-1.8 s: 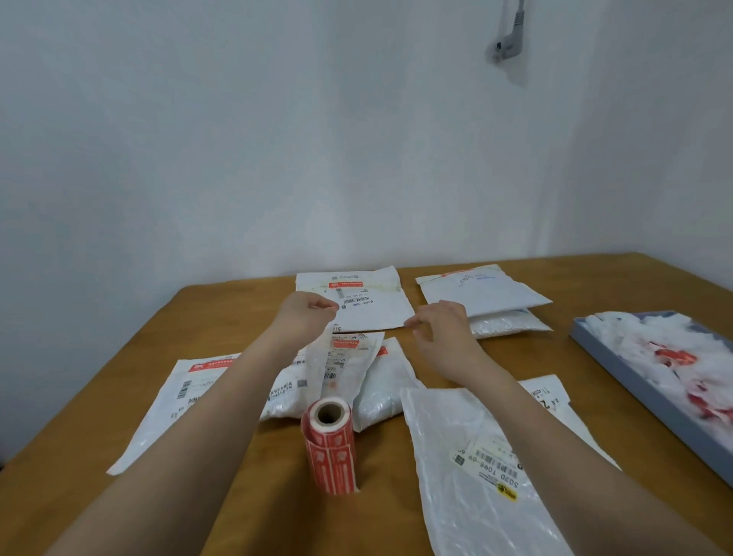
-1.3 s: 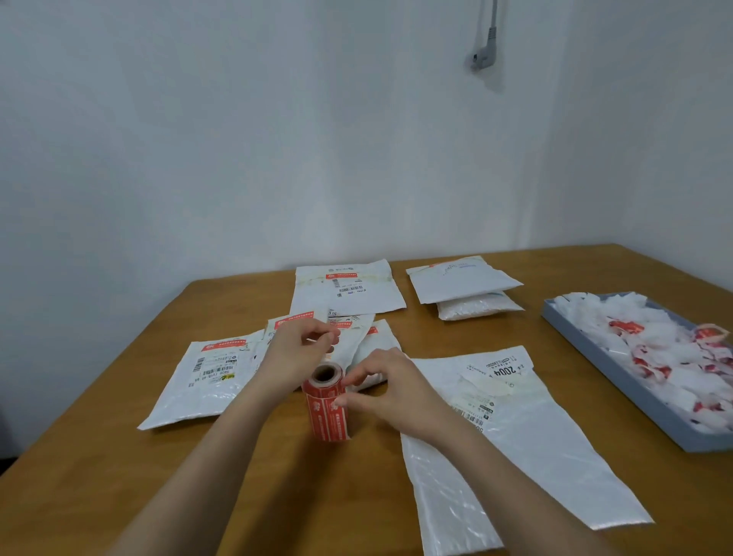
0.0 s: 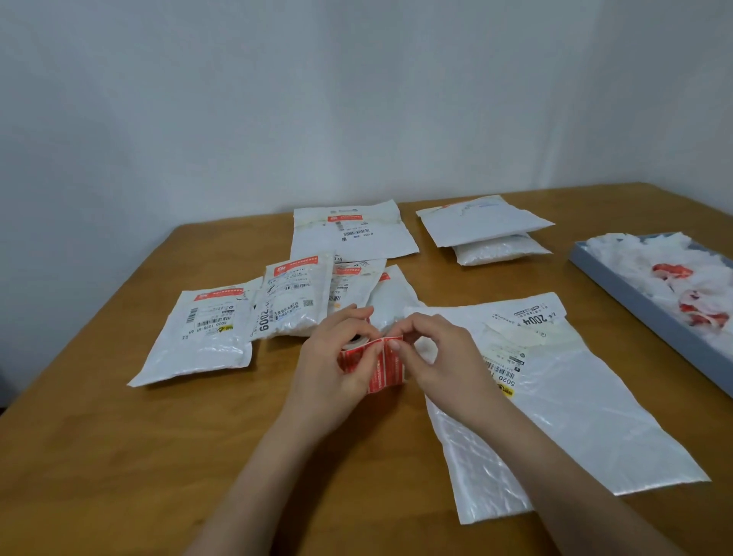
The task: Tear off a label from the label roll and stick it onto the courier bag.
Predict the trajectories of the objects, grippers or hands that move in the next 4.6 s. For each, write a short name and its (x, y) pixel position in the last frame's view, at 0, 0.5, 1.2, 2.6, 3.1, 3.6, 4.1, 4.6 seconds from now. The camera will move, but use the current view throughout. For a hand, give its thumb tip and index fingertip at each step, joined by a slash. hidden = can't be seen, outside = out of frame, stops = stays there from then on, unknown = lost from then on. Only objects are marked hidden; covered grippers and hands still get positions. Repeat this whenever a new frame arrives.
left hand: (382, 344)/(387, 334) (381, 344)/(383, 343) (380, 345)/(382, 336) (380, 348)/(366, 305) (376, 358)/(363, 313) (379, 360)/(363, 316) (380, 364)/(360, 309) (382, 361)/(365, 321)
right hand: (389, 342)/(386, 343) (385, 341)/(382, 348) (387, 333)/(381, 335) (396, 328)/(392, 332) (395, 341)/(396, 349) (400, 337)/(400, 337) (394, 353)/(394, 353) (397, 346)/(403, 358)

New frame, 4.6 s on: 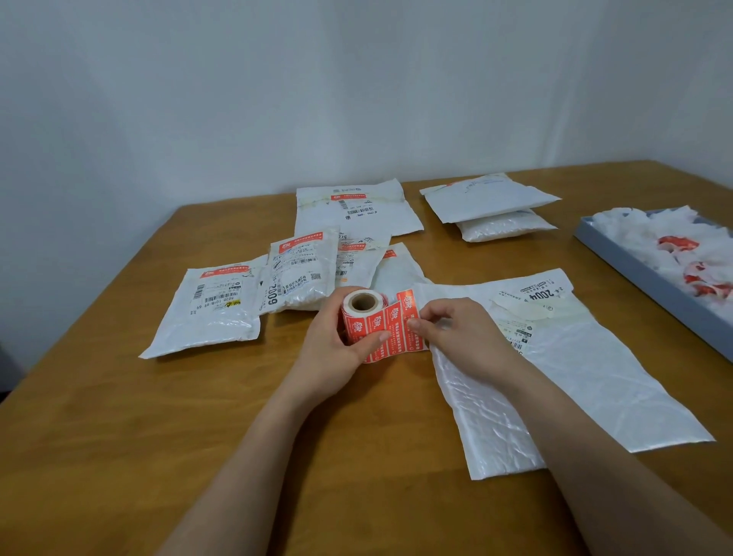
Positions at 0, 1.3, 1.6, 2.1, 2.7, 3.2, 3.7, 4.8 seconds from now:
red label roll: (373, 324) (354, 328) stops
red label sticker: (411, 320) (482, 283) (517, 286) (507, 288) (496, 290) (492, 302) (491, 303) (531, 275)
left hand: (390, 330)/(373, 291) (451, 289)/(456, 280) (481, 303)/(482, 294) (488, 321)/(491, 317) (481, 313)/(486, 316) (483, 316)/(486, 318) (482, 315)/(488, 316) (477, 316)/(482, 315)
right hand: (405, 317)/(410, 329) (485, 287)/(484, 283) (513, 301)/(513, 295) (511, 291)/(508, 283) (496, 297)/(495, 293) (485, 309)/(480, 302) (490, 302)/(489, 305) (552, 268)/(546, 268)

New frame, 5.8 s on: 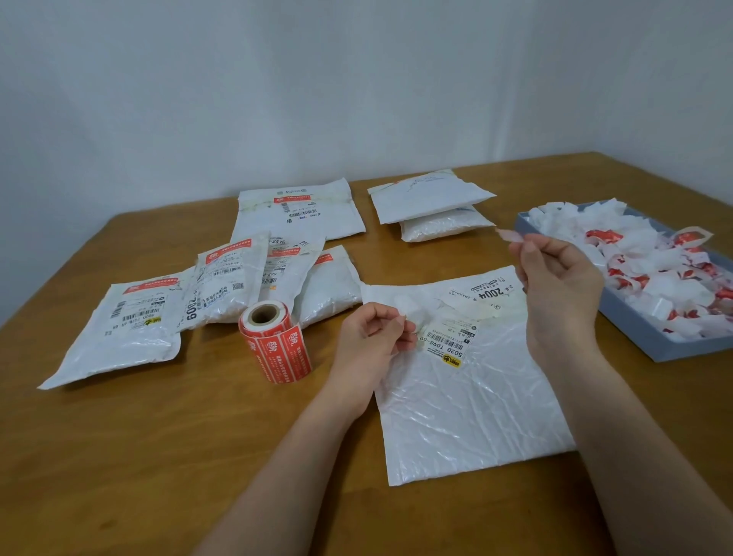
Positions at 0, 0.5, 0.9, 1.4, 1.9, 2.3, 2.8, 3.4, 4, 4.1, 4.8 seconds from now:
red label sticker: (511, 236) (436, 231) (519, 211) outside outside (556, 231) (451, 295) (437, 311) (436, 326) (436, 323) (434, 338)
white label backing strip: (417, 314) (423, 305) (497, 279) (685, 273) hidden hidden hidden hidden hidden hidden hidden
left hand: (401, 320)/(404, 319) (417, 316)/(426, 316) (434, 302)/(451, 292) (515, 309)/(529, 305) (493, 306)/(507, 302) (482, 340)/(490, 331) (420, 319)/(428, 311) (413, 314)/(402, 304) (406, 313)/(405, 322) (408, 313)/(406, 323) (402, 325)/(396, 327)
right hand: (528, 243)/(524, 235) (423, 304)/(427, 257) (505, 273)/(507, 232) (688, 268)/(708, 229) (685, 255)/(700, 217) (568, 231)/(577, 219) (492, 239)/(460, 250) (458, 303)/(459, 295) (457, 314)/(458, 317) (457, 314)/(458, 316) (454, 323)/(457, 327)

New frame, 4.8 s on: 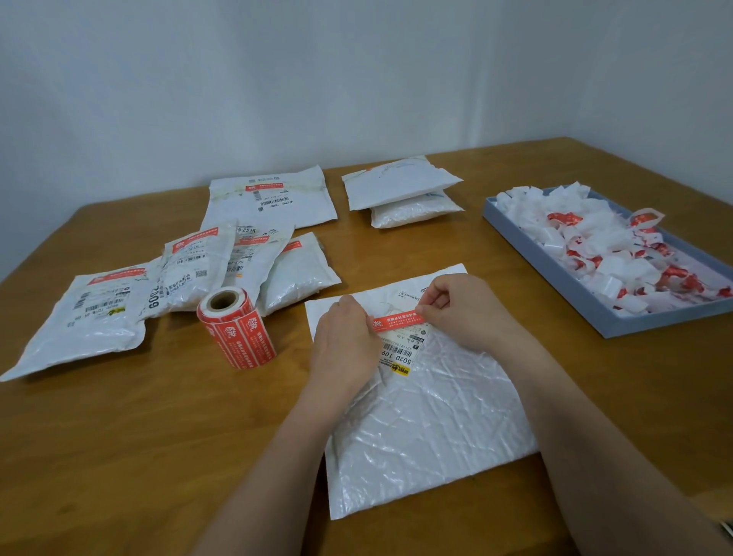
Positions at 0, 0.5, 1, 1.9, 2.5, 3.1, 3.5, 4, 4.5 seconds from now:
left hand: (366, 309)/(360, 311) (367, 310)/(359, 310) (367, 312)/(359, 309) (365, 314)/(369, 311) (358, 317)/(372, 322) (360, 340)/(381, 314) (368, 347)/(382, 313) (370, 347)/(380, 311) (366, 344)/(371, 314)
right hand: (416, 306)/(419, 309) (418, 306)/(419, 311) (421, 306)/(418, 311) (416, 307)/(421, 309) (429, 303)/(422, 306) (422, 325)/(396, 307) (419, 332)/(387, 308) (426, 327)/(400, 309) (433, 325)/(417, 306)

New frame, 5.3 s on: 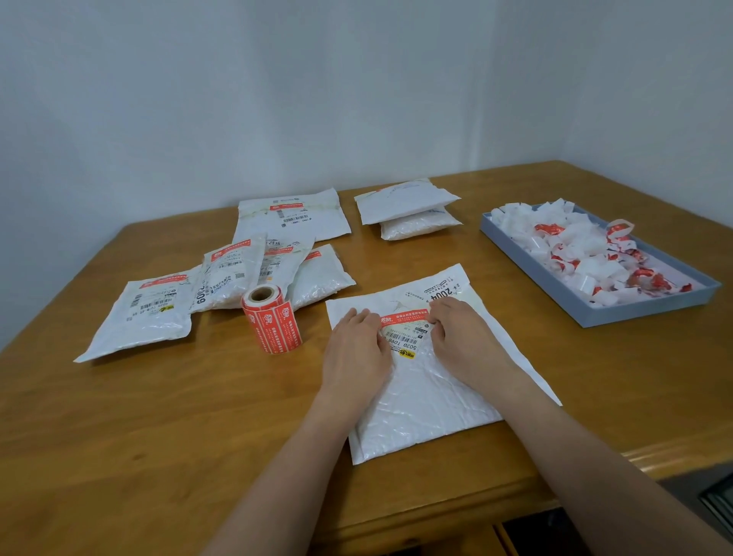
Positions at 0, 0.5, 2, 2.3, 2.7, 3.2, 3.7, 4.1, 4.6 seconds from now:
red label sticker: (404, 316) (404, 316) (404, 316) (404, 316) (404, 316) (404, 316) (407, 319) (411, 273) (361, 180)
large white courier bag marked 2004: (427, 361) (427, 361) (427, 361) (427, 361) (427, 361) (427, 361) (432, 360) (436, 320) (377, 231)
left hand: (378, 331)/(379, 337) (387, 334)/(393, 313) (383, 327)/(378, 321) (390, 329)/(393, 305) (391, 328)/(382, 313) (388, 327)/(374, 323) (360, 343)/(358, 333) (376, 303)/(356, 255) (318, 245)/(289, 175)
right hand: (438, 319)/(430, 326) (425, 330)/(393, 312) (442, 313)/(435, 301) (428, 321)/(410, 304) (431, 319)/(428, 313) (440, 313)/(439, 320) (495, 326)/(500, 336) (506, 292)/(504, 277) (467, 224)/(462, 215)

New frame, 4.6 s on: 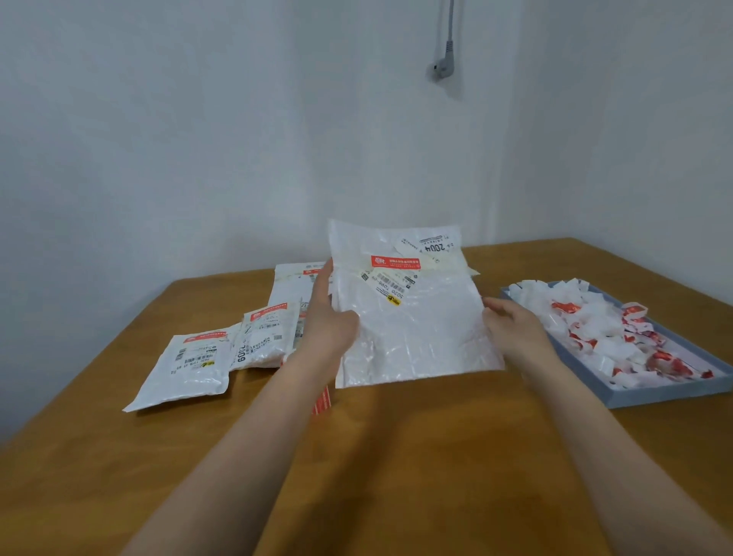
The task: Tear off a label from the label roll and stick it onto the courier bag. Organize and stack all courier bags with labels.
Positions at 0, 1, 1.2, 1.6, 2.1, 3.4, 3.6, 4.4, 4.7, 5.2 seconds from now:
red label sticker: (395, 263) hidden hidden (325, 259) (325, 260) (325, 260) (325, 260) (325, 260) hidden hidden
large white courier bag marked 2004: (408, 307) (326, 238) (319, 236) (316, 247) stops
small white courier bag marked 2009: (266, 336) (266, 336) (266, 336) (266, 336) (266, 336) (270, 334) (282, 331) (287, 322) (292, 291) (315, 266)
small white courier bag with orange mark: (301, 327) (301, 327) (301, 327) (301, 327) (301, 327) (301, 327) (318, 326) (322, 329) (332, 298) (344, 270)
left hand: (355, 317)/(334, 257) (291, 258)/(296, 241) (279, 267)/(288, 244) (291, 282)/(298, 275) (287, 277)/(296, 273) (284, 308)/(254, 314) (287, 309)/(275, 324) (294, 306)/(277, 320) (298, 274)/(288, 285) (309, 263)/(306, 263)
right hand: (488, 304)/(483, 293) (391, 252)/(387, 248) (384, 256)/(380, 247) (375, 285)/(370, 283) (371, 282)/(368, 279) (333, 318)/(328, 310) (325, 315)/(324, 309) (310, 312)/(324, 296) (323, 284)/(343, 274) (350, 257)/(353, 262)

